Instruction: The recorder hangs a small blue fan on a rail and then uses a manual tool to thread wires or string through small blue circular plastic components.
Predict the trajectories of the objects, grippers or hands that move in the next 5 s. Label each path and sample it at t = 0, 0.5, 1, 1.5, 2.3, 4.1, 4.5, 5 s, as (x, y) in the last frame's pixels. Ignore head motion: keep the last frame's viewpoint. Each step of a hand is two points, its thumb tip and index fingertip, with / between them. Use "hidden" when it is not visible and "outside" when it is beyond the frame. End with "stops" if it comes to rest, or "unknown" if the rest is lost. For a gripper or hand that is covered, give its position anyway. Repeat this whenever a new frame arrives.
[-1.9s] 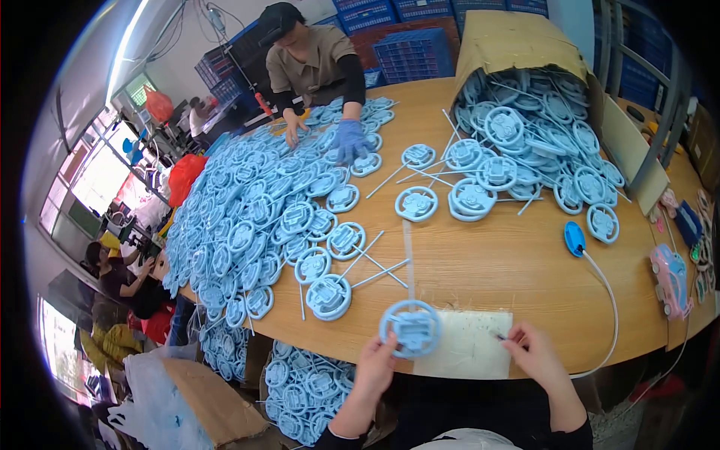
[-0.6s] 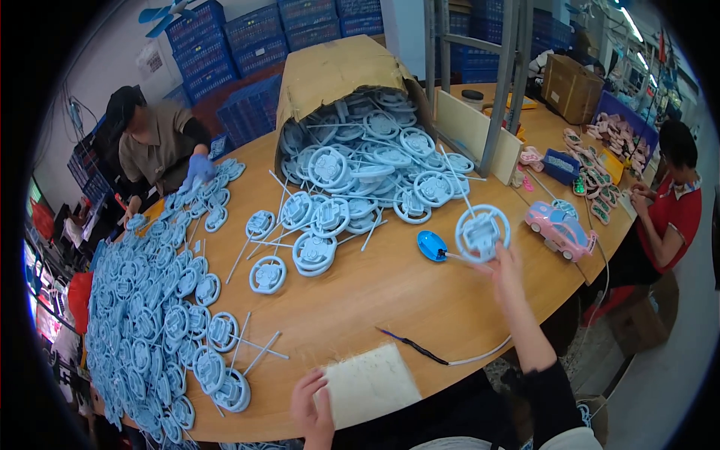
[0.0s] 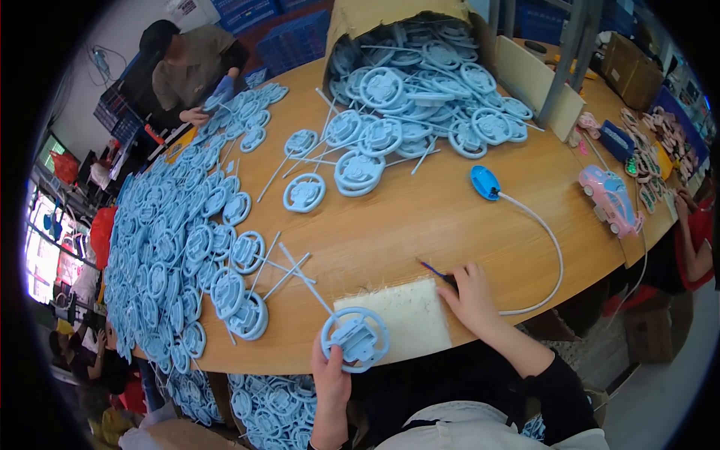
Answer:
light blue steering-wheel remote with antenna: (354, 339) (374, 343) (393, 343) (394, 342) (404, 342) (394, 326) (377, 329) (219, 288)
probe tool with white cable: (449, 280) (425, 342) (422, 356) (420, 353) (433, 350) hidden (444, 339) (452, 269)
left hand: (337, 345)/(334, 325) (354, 344)/(349, 322) (381, 350)/(376, 328) (378, 349)/(388, 343) (379, 343)/(394, 340) (363, 331)/(374, 320) (341, 323)/(352, 316) (201, 296)/(204, 296)
right hand: (447, 285)/(457, 268) (427, 345)/(429, 338) (416, 358)/(431, 351) (414, 358)/(425, 349) (417, 357)/(430, 347) (413, 348)/(406, 338) (413, 341)/(426, 332) (445, 273)/(447, 269)

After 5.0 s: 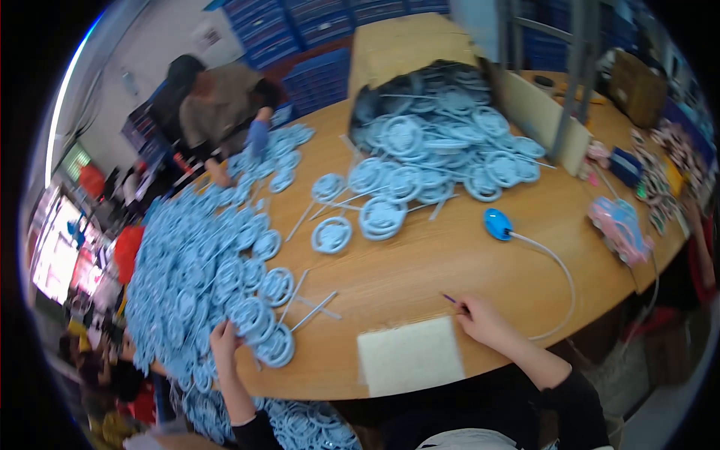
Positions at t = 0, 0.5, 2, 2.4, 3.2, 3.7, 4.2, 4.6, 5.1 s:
light blue steering-wheel remote with antenna: (249, 316) (247, 302) stops
light blue steering-wheel remote with antenna: (382, 216) (382, 216) (452, 283) (422, 342) (413, 360) (415, 369) (407, 368) (415, 371) (415, 372)
probe tool with white cable: (465, 308) (462, 325) (462, 325) (462, 325) (462, 325) (463, 307) (443, 376) stops
left hand: (230, 321)/(233, 322) (290, 352)/(287, 350) (238, 336)/(236, 330) (329, 361)/(304, 332) (394, 379)/(372, 348) (396, 384)/(396, 365) (398, 388)/(391, 369) (400, 385)/(400, 366) (401, 386)/(400, 367)
right hand: (463, 310)/(464, 307) (408, 229)/(409, 214) (481, 290)/(476, 279) (448, 355)/(453, 343) (418, 383)/(412, 353) (465, 306)/(471, 298) (446, 381)/(452, 376) (437, 384)/(447, 380) (440, 384)/(448, 382)

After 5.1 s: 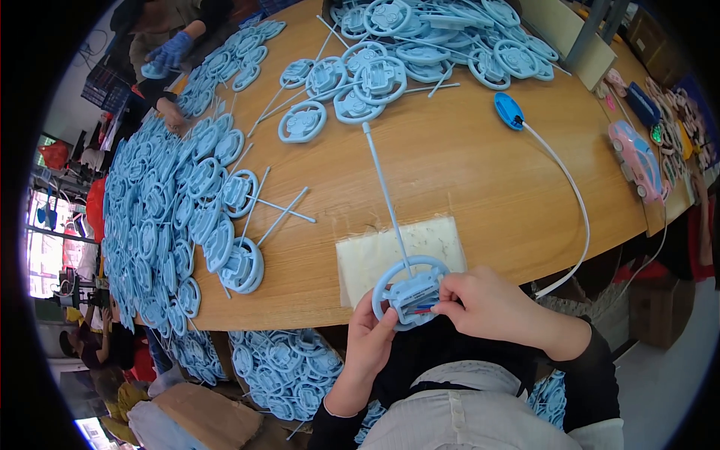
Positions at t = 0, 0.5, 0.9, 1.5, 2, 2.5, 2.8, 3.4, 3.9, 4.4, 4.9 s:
light blue steering-wheel remote with antenna: (411, 292) (413, 293) (411, 300) (411, 298) (387, 290) (380, 279) (220, 253) (204, 225) stops
light blue steering-wheel remote with antenna: (380, 79) (380, 79) (380, 79) (380, 79) (380, 79) (380, 79) (380, 79) (380, 79) (380, 79) (359, 101) (375, 282)
probe tool with white cable: (446, 306) (451, 304) (447, 314) (448, 309) (445, 310) (449, 296) (468, 264) (472, 247) stops
left hand: (392, 311)/(390, 285) (394, 312)/(398, 293) (391, 322)/(397, 294) (384, 319)/(389, 293) (365, 304)/(368, 281) (342, 285)/(351, 271) (188, 266)/(201, 267) (208, 269)/(202, 263) (338, 262)/(339, 257) (361, 260)/(370, 250) (359, 284)/(354, 264)
right hand: (443, 308)/(452, 305) (444, 309)/(454, 305) (443, 318)/(452, 313) (438, 320)/(447, 314) (424, 312)/(432, 307) (432, 302)/(438, 296) (459, 264)/(467, 259) (439, 121)/(442, 106) (393, 107)/(387, 95) (366, 114)/(376, 106) (480, 276)/(494, 241)

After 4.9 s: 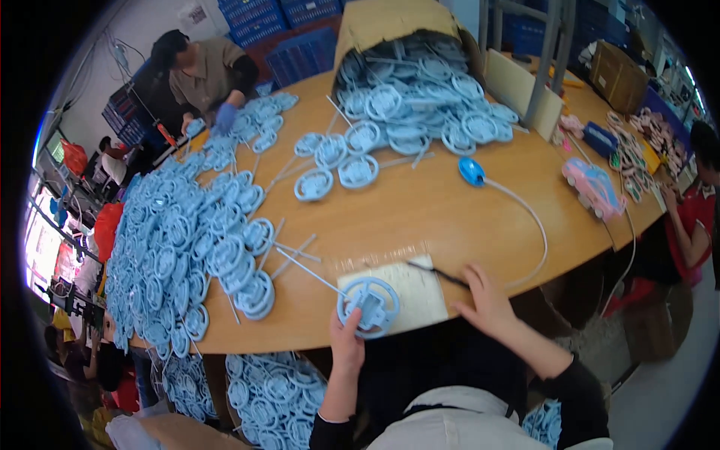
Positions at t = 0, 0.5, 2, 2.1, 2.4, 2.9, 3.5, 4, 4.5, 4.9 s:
light blue steering-wheel remote with antenna: (368, 306) (360, 308) (362, 308) (362, 308) (364, 307) (367, 296) (373, 305) (372, 302) (393, 272) (388, 280)
probe tool with white cable: (443, 274) (443, 274) (443, 274) (443, 274) (443, 274) (443, 274) (443, 274) (436, 276) (429, 273) (422, 283)
left hand: (356, 309)/(352, 296) (348, 312)/(344, 299) (345, 306)/(348, 295) (346, 307)/(348, 296) (347, 306)/(351, 293) (353, 297)/(354, 286) (367, 312)/(365, 297) (368, 309)/(368, 294) (386, 285)/(374, 265) (362, 282)/(374, 278)
right hand: (456, 303)/(465, 273) (461, 292)/(462, 275) (454, 293)/(457, 278) (454, 294)/(457, 279) (455, 295)/(460, 277) (438, 277)/(448, 254) unknown

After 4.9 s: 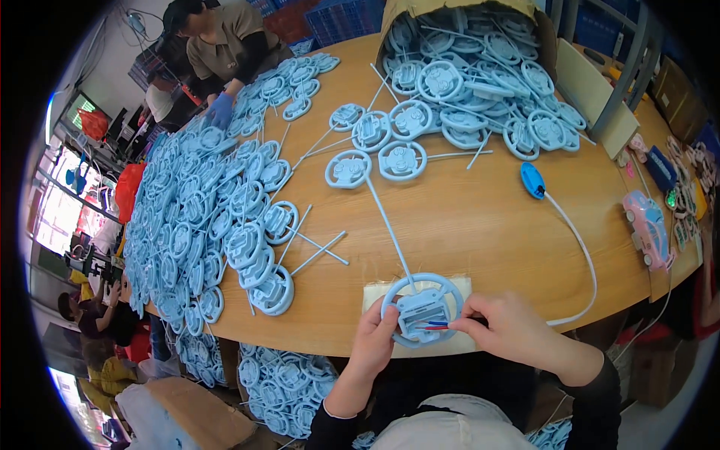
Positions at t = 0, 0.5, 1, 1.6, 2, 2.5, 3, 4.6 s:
light blue steering-wheel remote with antenna: (422, 310) (420, 314) (408, 317) (381, 304) (384, 302) (384, 304) (391, 305) (283, 238)
probe tool with white cable: (459, 325) (452, 325) (452, 331) (457, 335) (458, 332) (459, 335) (466, 335) (490, 303)
left hand: (391, 304)/(406, 296) (395, 308)/(410, 305) (381, 307)/(402, 299) (369, 281)/(388, 281) (368, 283)/(389, 279) (369, 286)/(387, 280) (380, 289)/(401, 283) (264, 242)/(253, 228)
right hand: (457, 326)/(470, 324) (450, 326)/(464, 323) (438, 332)/(453, 327) (421, 330)/(431, 322) (417, 322)/(429, 316) (414, 324)/(426, 316) (418, 319)/(431, 314) (488, 198)/(492, 190)

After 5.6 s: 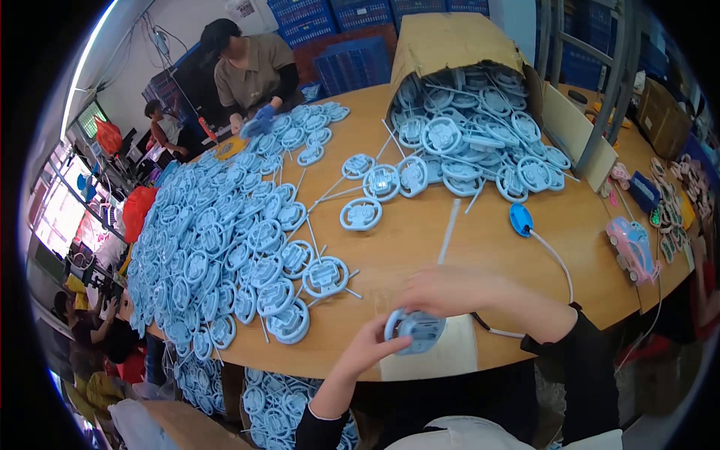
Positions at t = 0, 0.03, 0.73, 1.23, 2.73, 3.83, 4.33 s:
light blue steering-wheel remote with antenna: (414, 330) (417, 333) (403, 334) (420, 340) (422, 342) (407, 334) (414, 333)
probe tool with white cable: (481, 323) (481, 323) (455, 319) (450, 344) (462, 344) stops
left hand: (403, 342)/(401, 312) (410, 341)/(410, 319) (387, 347)/(394, 338) (407, 356)/(410, 346) (405, 356)/(413, 335) (377, 341)/(392, 324) (384, 336)/(396, 316)
right hand: (420, 305)/(414, 303) (414, 309)/(410, 307) (461, 325)/(460, 323) (447, 351)/(454, 354) (446, 356)/(455, 358) (423, 353)/(430, 352) (423, 351)/(432, 351)

